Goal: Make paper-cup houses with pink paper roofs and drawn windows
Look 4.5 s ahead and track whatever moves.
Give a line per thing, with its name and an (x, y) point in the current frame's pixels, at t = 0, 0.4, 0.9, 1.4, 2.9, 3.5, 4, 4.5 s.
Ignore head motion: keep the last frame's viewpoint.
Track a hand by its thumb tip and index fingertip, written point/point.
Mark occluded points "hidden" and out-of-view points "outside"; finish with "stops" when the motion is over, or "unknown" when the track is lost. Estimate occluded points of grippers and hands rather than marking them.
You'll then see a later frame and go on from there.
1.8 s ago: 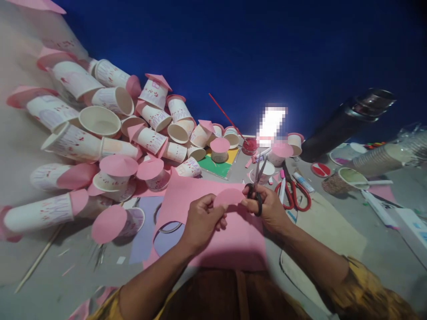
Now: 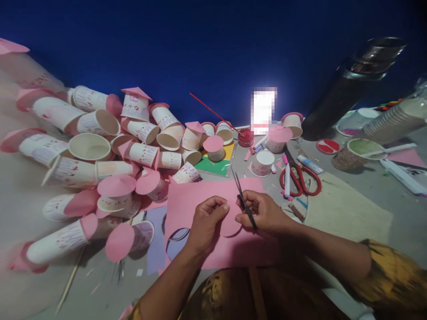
pink paper circle: (231, 220) (233, 215) (238, 228) (238, 222) (230, 208) (210, 194) (203, 194) (205, 194)
small black-handled scissors: (243, 202) (247, 193) (243, 201) (245, 198) (250, 185) (246, 191) (233, 222) (234, 218)
left hand: (231, 207)/(226, 208) (230, 211)/(226, 211) (230, 224)/(231, 227) (229, 220)/(231, 222) (224, 205)/(228, 199) (205, 195)/(202, 211) (194, 197)/(196, 214) (197, 196)/(194, 216)
right hand: (232, 221)/(238, 209) (234, 213)/(241, 202) (237, 216)/(238, 206) (240, 214)/(238, 205) (237, 202)/(242, 193) (236, 207)/(239, 203) (228, 242)/(238, 239) (228, 238)/(241, 240)

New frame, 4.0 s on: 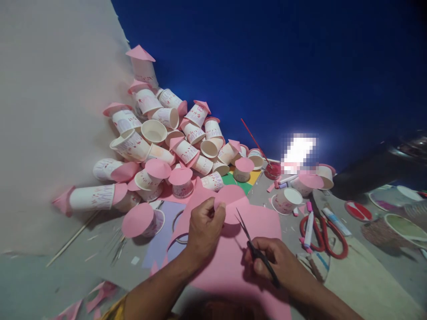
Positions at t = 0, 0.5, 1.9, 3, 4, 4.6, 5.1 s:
pink paper circle: (231, 204) (233, 205) (229, 201) (240, 213) (248, 210) (246, 200) (252, 224)
small black-handled scissors: (252, 245) (252, 242) (251, 244) (261, 222) (258, 227) (257, 222) (253, 213)
left hand: (222, 204)/(218, 220) (225, 204)/(216, 222) (226, 199)/(227, 210) (238, 211)/(235, 218) (249, 212)/(239, 208) (259, 213)/(250, 209) (255, 211)/(246, 208)
right hand: (246, 263)/(249, 267) (244, 259)/(251, 270) (243, 266)/(252, 275) (261, 228)/(258, 222) (261, 230)/(259, 230) (258, 228)/(256, 220) (264, 232)/(271, 238)

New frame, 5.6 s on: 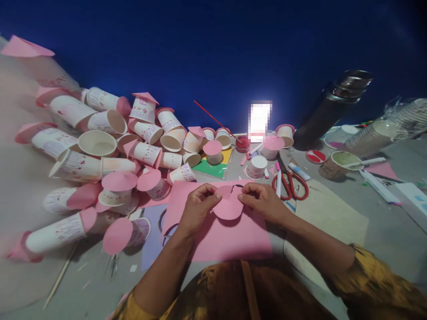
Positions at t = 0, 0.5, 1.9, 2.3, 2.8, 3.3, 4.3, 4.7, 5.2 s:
pink paper circle: (228, 204) (229, 211) (230, 210) (231, 210) (231, 210) (236, 212) (236, 215) (233, 208) (239, 214)
left hand: (225, 196)/(218, 197) (229, 202)/(225, 199) (229, 203)/(223, 205) (231, 204)/(225, 205) (230, 205)/(219, 209) (237, 207)/(228, 207) (234, 208)/(226, 208) (230, 202)/(223, 204) (235, 204)/(229, 209)
right hand: (238, 197)/(243, 201) (236, 202)/(238, 207) (237, 201)/(239, 207) (237, 201)/(238, 206) (236, 202)/(237, 206) (238, 205)/(240, 209) (238, 205)/(239, 208) (239, 192)/(243, 201) (236, 202)/(238, 207)

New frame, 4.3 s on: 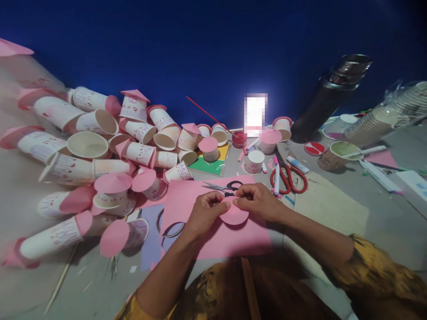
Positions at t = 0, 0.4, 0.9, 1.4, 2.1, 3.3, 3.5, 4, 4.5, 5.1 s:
pink paper circle: (234, 212) (230, 205) (236, 210) (237, 210) (237, 210) (227, 200) stops
left hand: (232, 204)/(223, 205) (227, 199)/(220, 202) (232, 201)/(227, 206) (234, 202)/(231, 205) (234, 203)/(233, 210) (228, 198)/(222, 207) (227, 197)/(222, 208) (228, 196)/(222, 207) (227, 198)/(222, 208) (225, 199)/(224, 208)
right hand: (235, 202)/(237, 205) (236, 188)/(241, 197) (234, 199)/(236, 203) (235, 198)/(236, 202) (237, 200)/(233, 187) (280, 183)/(272, 182) (282, 185)/(273, 183) (384, 143)/(384, 152) (295, 153)/(295, 160) (243, 162)/(245, 151)

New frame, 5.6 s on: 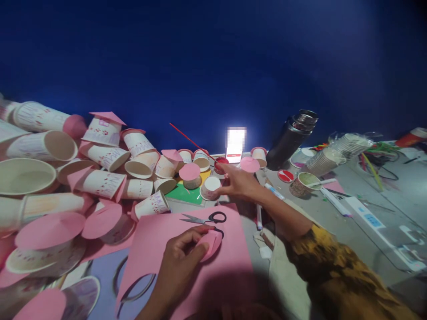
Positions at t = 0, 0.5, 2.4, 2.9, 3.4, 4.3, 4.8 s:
pink paper circle: (209, 244) (212, 244) (209, 243) (209, 242) (212, 241) (218, 250) (220, 251)
white and blue glue tube: (274, 191) (271, 188) (275, 190) (270, 190) (244, 214) (230, 231) (230, 232)
right hand: (215, 192)/(216, 168) (276, 187)/(276, 193) (276, 190)/(279, 193) (275, 192)/(269, 191) (246, 219)/(245, 211) (232, 235)/(228, 230) (230, 238)/(229, 230)

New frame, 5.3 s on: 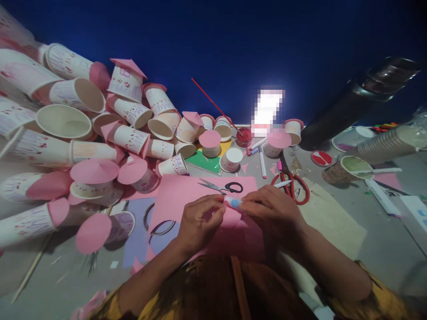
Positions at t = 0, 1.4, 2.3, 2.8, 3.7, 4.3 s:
pink paper circle: (231, 216) (232, 217) (229, 218) (234, 224) (232, 227) (234, 220)
white and blue glue tube: (234, 203) (248, 191) (260, 191) (259, 219) (262, 206) (260, 205)
left hand: (221, 208)/(226, 212) (225, 211)/(227, 214) (225, 209)/(220, 216) (228, 212)/(234, 215) (228, 215)/(226, 221) (227, 207)/(230, 209)
right hand: (247, 206)/(237, 206) (253, 195)/(253, 190) (256, 186)/(256, 186) (239, 211)/(239, 208) (242, 208)/(240, 206) (242, 208)/(243, 211)

